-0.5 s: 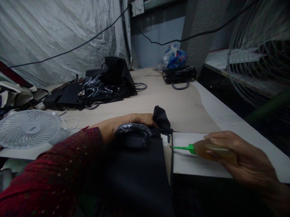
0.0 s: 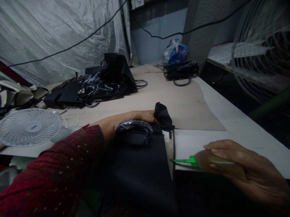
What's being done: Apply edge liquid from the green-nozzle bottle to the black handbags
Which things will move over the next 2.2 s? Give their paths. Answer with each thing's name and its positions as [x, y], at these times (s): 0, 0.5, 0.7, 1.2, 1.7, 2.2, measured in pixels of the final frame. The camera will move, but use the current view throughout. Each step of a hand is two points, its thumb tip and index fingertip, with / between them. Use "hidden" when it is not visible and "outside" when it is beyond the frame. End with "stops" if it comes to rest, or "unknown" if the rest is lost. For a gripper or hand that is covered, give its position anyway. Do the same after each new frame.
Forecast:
squeeze bottle with green nozzle: [215, 160] [217, 176] [212, 148] [211, 137] [203, 133] [215, 146]

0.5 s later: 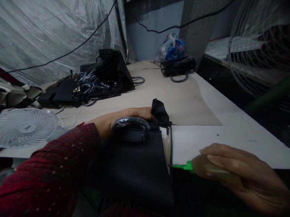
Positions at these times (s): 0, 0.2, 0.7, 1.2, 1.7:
squeeze bottle with green nozzle: [212, 168] [207, 141] [206, 131] [199, 127] [210, 140]
right hand: [216, 161]/[205, 157] [209, 142]/[206, 136] [203, 126]/[202, 123] [202, 125]/[200, 121] [207, 137]/[207, 131]

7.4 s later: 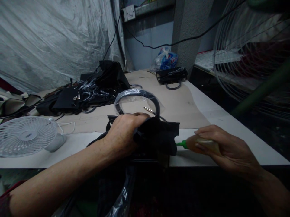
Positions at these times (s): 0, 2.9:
right hand: [199, 143]/[195, 141] [203, 153]/[199, 147]

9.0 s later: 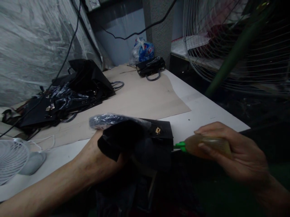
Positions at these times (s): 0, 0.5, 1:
squeeze bottle with green nozzle: [204, 147] [205, 158] [203, 159]
right hand: [200, 143]/[202, 139] [204, 158]/[201, 149] [202, 161]/[198, 152]

